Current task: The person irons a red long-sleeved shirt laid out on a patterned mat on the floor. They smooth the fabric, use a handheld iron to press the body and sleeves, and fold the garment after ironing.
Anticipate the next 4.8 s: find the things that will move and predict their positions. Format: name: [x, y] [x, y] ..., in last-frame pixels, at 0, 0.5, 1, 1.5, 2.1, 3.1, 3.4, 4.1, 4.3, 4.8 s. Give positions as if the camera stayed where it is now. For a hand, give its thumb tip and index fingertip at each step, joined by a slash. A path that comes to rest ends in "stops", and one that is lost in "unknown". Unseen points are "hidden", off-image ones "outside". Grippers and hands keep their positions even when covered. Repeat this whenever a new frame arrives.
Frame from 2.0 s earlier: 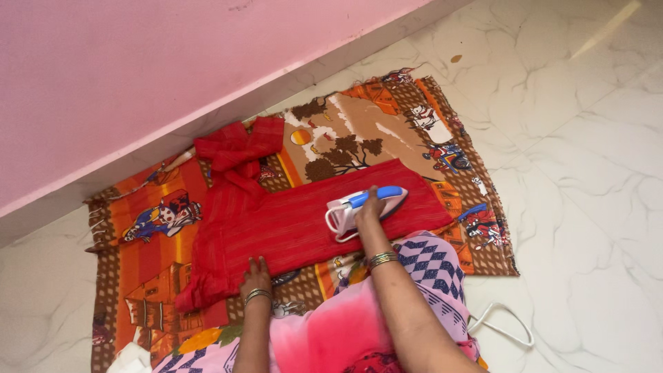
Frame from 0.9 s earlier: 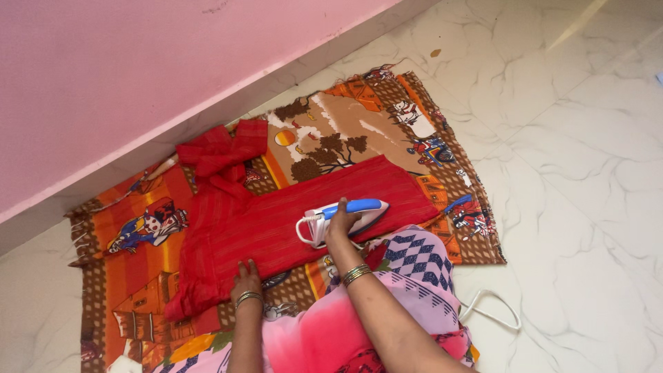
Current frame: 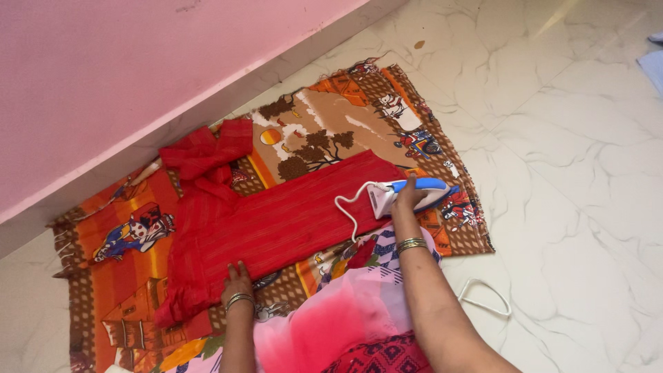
blue and white iron: [410, 195] [454, 206] [454, 211] stops
red long-sleeved shirt: [269, 223] [275, 224] [276, 230] [271, 231] [277, 245] [276, 239] [274, 237] [272, 280] [263, 272] [228, 199]
left hand: [241, 285]/[239, 260] [242, 284]/[239, 260] [245, 287]/[240, 263] [239, 288]/[238, 271] [191, 255]/[176, 257] [196, 241]/[181, 244] [198, 237]/[187, 237] [182, 327]/[186, 327] [161, 289]/[157, 282] [105, 266]/[93, 257]
right hand: [412, 173]/[418, 182] [451, 198]/[454, 197] [452, 205]/[478, 181] [352, 214]/[352, 196] [355, 184]/[351, 177] [364, 196]/[366, 191] [366, 194]/[368, 189] [405, 229]/[402, 223] [404, 203]/[400, 198] [385, 149]/[380, 146]

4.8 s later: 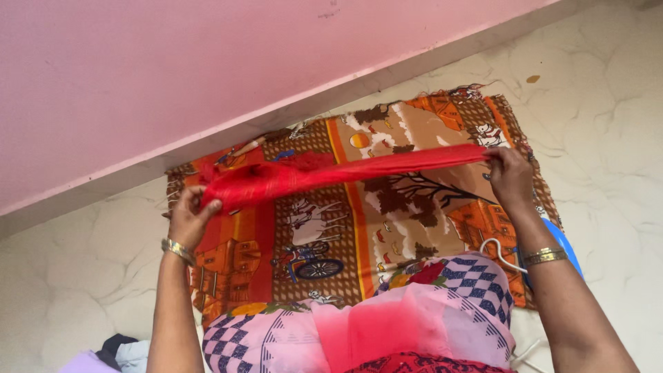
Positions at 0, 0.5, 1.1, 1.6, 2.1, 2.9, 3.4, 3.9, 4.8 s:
red long-sleeved shirt: [326, 174] [356, 222] [350, 229] [346, 233] [348, 228] [349, 226] [355, 224] [356, 224] [342, 231]
left hand: [218, 205]/[211, 195] [277, 286]/[270, 272] [289, 273]/[282, 258] [286, 275]/[280, 264] [279, 267]/[281, 264] [276, 266]/[276, 258] [279, 268]/[285, 252] [281, 269]/[284, 258] [303, 253]/[299, 244]
right hand: [493, 160]/[488, 156] [455, 229]/[457, 222] [370, 202]/[373, 183] [295, 182]/[288, 175] [406, 211]/[401, 198] [385, 270]/[389, 250] [414, 243]/[420, 236] [421, 218]/[426, 215] [392, 169]/[395, 152]

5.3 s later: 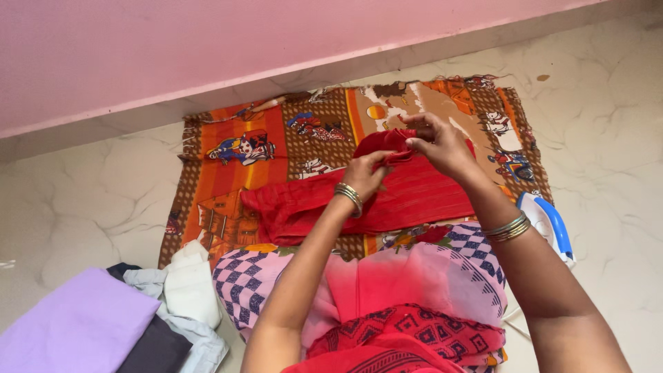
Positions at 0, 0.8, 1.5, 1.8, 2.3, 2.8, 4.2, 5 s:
red long-sleeved shirt: [378, 197] [371, 196] [375, 194] [367, 202] [371, 197] [340, 191] [357, 187] [360, 180]
left hand: [389, 167]/[390, 150] [357, 157]/[363, 159] [371, 156]/[382, 155] [376, 176]/[381, 163] [372, 160]/[373, 150] [300, 122]/[303, 119] [366, 147]/[363, 101] [283, 220]/[279, 216]
right hand: [409, 141]/[406, 122] [421, 145]/[412, 132] [384, 168]/[384, 154] [381, 176]/[377, 153] [377, 153]/[368, 139] [343, 175]/[330, 158] [365, 139]/[372, 114] [417, 116]/[418, 106]

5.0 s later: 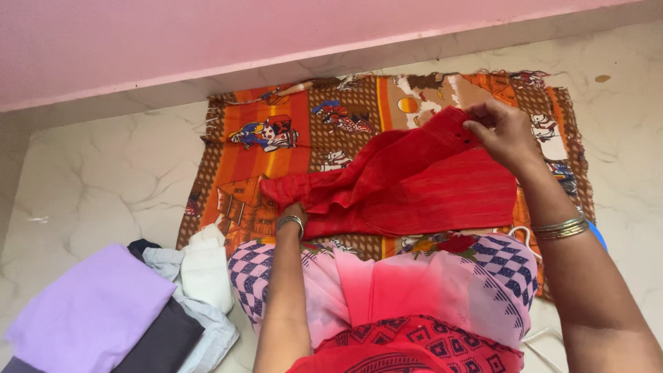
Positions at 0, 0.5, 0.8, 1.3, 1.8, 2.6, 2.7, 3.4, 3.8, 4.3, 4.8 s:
red long-sleeved shirt: [394, 184] [387, 195] [383, 194] [383, 193] [385, 193] [385, 192] [385, 193] [390, 186] [387, 187] [384, 191] [382, 192]
right hand: [469, 125]/[471, 114] [500, 164]/[501, 157] [489, 196]/[484, 187] [489, 217]/[486, 209] [479, 236]/[474, 232] [497, 196]/[495, 197] [513, 172]/[519, 171] [511, 107]/[508, 92] [476, 102]/[468, 98] [494, 186]/[485, 182] [480, 190]/[477, 182]

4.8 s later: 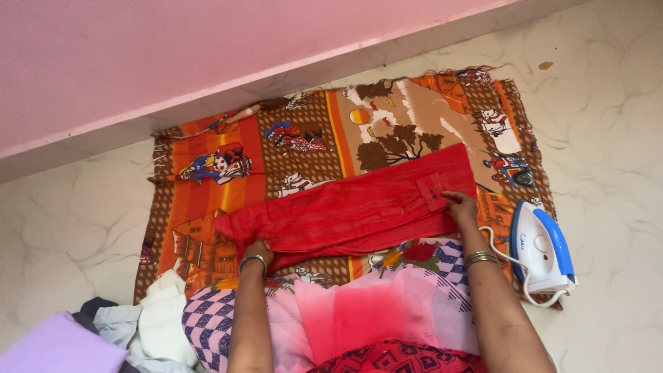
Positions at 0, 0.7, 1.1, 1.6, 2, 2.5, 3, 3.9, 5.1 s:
blue and white iron: [542, 247] [542, 247] [542, 247] [542, 247] [542, 247] [530, 236] [554, 206] [330, 222] [336, 209]
left hand: [268, 249]/[266, 245] [272, 250]/[267, 235] [303, 259]/[302, 247] [325, 282]/[322, 277] [319, 282]/[314, 280] [267, 239]/[259, 234] [270, 237]/[263, 220] [301, 246]/[291, 231] [292, 257]/[291, 227]
right hand: [446, 198]/[442, 189] [415, 207]/[417, 199] [383, 276]/[387, 272] [370, 302]/[382, 294] [369, 286]/[377, 281] [534, 233]/[560, 215] [551, 203]/[583, 204] [325, 218]/[333, 215] [331, 201]/[341, 204]

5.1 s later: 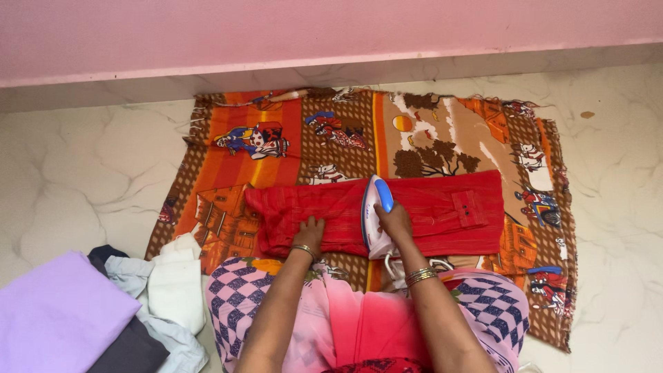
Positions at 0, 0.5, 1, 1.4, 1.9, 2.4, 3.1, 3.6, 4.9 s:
blue and white iron: [378, 214] [391, 219] [393, 213] [414, 217] [419, 214] [429, 213] [441, 214] [444, 213] [464, 214]
left hand: [319, 251]/[323, 221] [314, 248]/[322, 220] [315, 245]/[322, 219] [313, 244]/[320, 218] [313, 244]/[321, 217] [314, 242]/[322, 218] [314, 242]/[321, 219] [318, 234]/[321, 223] [327, 260]/[346, 231]
right hand: [375, 205]/[383, 210] [388, 210]/[394, 215] [391, 204]/[397, 209] [409, 209]/[420, 213] [418, 207]/[426, 212] [429, 204]/[437, 211] [442, 205]/[450, 212] [448, 205]/[454, 208] [465, 203]/[465, 204]

